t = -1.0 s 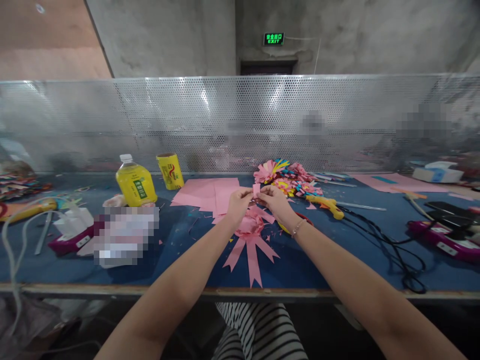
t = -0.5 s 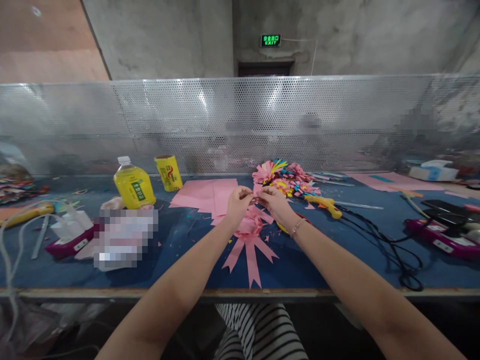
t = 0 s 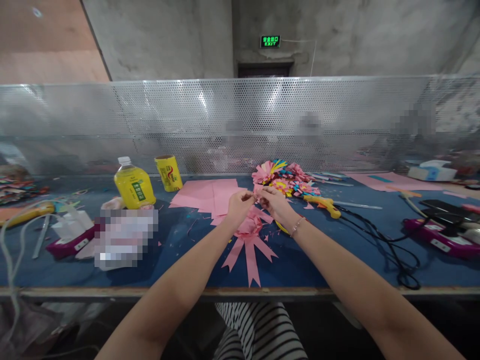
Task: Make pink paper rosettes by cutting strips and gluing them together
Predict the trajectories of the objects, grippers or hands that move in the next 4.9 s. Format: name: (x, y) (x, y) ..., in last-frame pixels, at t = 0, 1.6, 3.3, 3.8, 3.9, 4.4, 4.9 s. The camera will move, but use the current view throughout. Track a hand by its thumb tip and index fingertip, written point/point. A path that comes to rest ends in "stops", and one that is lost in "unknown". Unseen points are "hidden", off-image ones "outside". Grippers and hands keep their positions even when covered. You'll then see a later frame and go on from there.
yellow hot glue gun: (323, 204) (289, 174) hidden (306, 205) stops
pink paper strip: (256, 194) (252, 191) (248, 184) (260, 189) (261, 188) (272, 185) (274, 185)
left hand: (257, 196)/(256, 199) (253, 196)/(252, 200) (251, 192)/(251, 190) (258, 201)/(262, 194) (260, 203)/(264, 195) (245, 214)/(243, 208) (241, 210)/(246, 207)
right hand: (257, 191)/(261, 194) (289, 185)/(292, 178) unknown

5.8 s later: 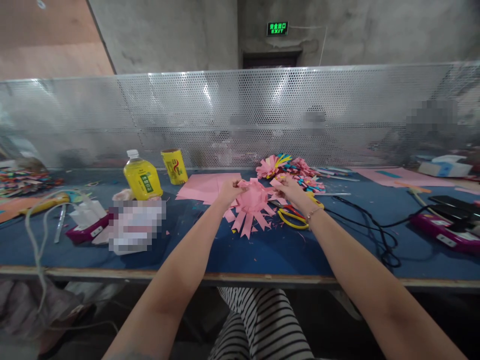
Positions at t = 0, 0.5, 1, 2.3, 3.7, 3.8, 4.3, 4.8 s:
pink paper rosette with tails: (253, 200) (254, 201) (256, 201) (256, 200) (257, 182) stops
right hand: (273, 186)/(278, 184) (275, 189)/(273, 183) (271, 189)/(269, 184) (269, 187)/(268, 184) (269, 190)/(262, 191) (269, 190)/(262, 191) (269, 190)/(262, 191) (272, 190)/(263, 182)

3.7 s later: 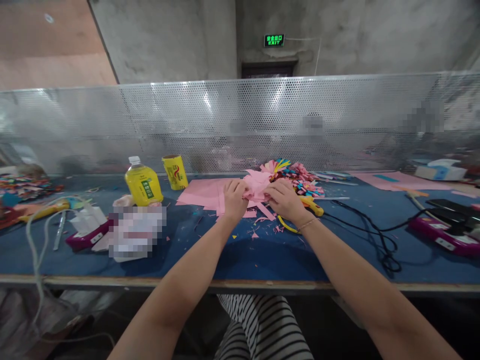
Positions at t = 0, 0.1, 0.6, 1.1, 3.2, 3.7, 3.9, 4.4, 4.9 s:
pink paper rosette with tails: (257, 187) (257, 187) (257, 188) (259, 188) (243, 193) (243, 193) (244, 192) (252, 197) (253, 199)
left hand: (247, 188)/(248, 194) (246, 189)/(248, 194) (246, 188)/(248, 194) (244, 190)/(248, 193) (237, 186)/(233, 188) (236, 185)/(232, 187) (237, 185)/(233, 186) (246, 186)/(242, 190) (250, 190)/(248, 188)

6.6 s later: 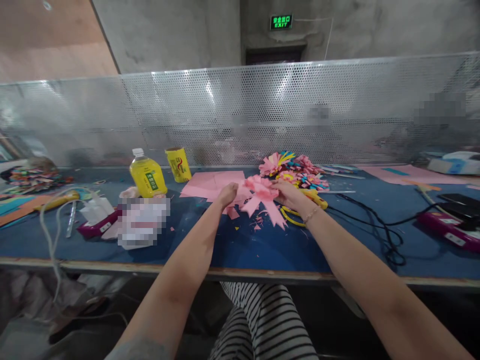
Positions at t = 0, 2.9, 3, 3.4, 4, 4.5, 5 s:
pink paper rosette with tails: (259, 192) (253, 213) stops
yellow hot glue gun: (312, 196) (304, 188) (302, 185) (291, 179) (292, 170) (277, 175) (274, 177)
pink paper strip: hidden (241, 174) (241, 174) (253, 184) (257, 185) (242, 174) (243, 174)
left hand: (239, 186)/(241, 190) (243, 178)/(243, 180) (243, 178)/(244, 179) (253, 186)/(252, 186) (257, 186)/(255, 187) (242, 177)/(243, 181) (243, 178)/(244, 182)
right hand: (270, 187)/(269, 185) (301, 195)/(308, 190) (299, 193)/(305, 188) (290, 185)/(290, 181) (289, 177)/(289, 177) (280, 186)/(283, 177) (278, 187)/(281, 183)

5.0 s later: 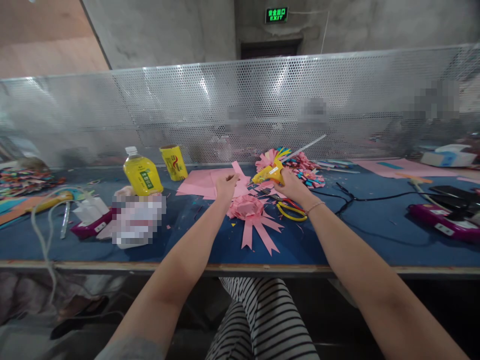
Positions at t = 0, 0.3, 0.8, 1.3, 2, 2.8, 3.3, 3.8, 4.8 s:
yellow hot glue gun: (270, 173) (270, 174) (273, 171) (295, 186) (303, 191) stops
pink paper strip: (239, 171) (237, 171) (237, 171) (243, 175) (257, 177) (256, 178) (257, 179) (260, 179) (264, 177)
left hand: (239, 174)/(240, 179) (239, 174)/(240, 178) (238, 175)/(239, 177) (245, 176)/(243, 178) (258, 182)/(256, 182) (255, 184)/(258, 184) (255, 184)/(258, 185) (254, 186)/(257, 189) (259, 179)/(258, 180)
right hand: (274, 183)/(277, 179) (276, 183)/(278, 179) (277, 181)/(279, 177) (284, 182)/(286, 178) (262, 184)/(260, 186) (260, 181)/(263, 184) (260, 180)/(263, 184) (261, 180)/(265, 184) (264, 176)/(269, 179)

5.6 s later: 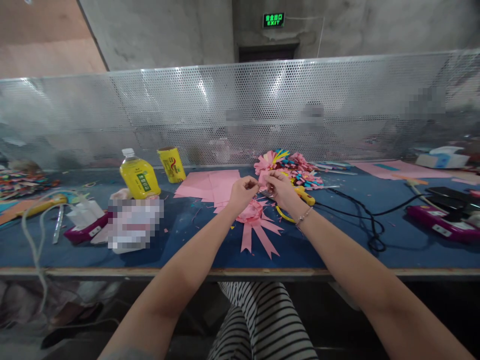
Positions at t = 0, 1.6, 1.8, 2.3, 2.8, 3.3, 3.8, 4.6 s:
yellow hot glue gun: (302, 193) (295, 192) (290, 176) (278, 165) (277, 165) (277, 165) (277, 165) (291, 183)
pink paper strip: (263, 180) (254, 177) stops
right hand: (264, 176)/(269, 179) (291, 191)/(288, 188) (293, 183)/(287, 179) (277, 177)/(282, 171) (279, 179)/(280, 172) (281, 179)/(282, 173) (280, 178)/(282, 172) (289, 188)/(286, 187)

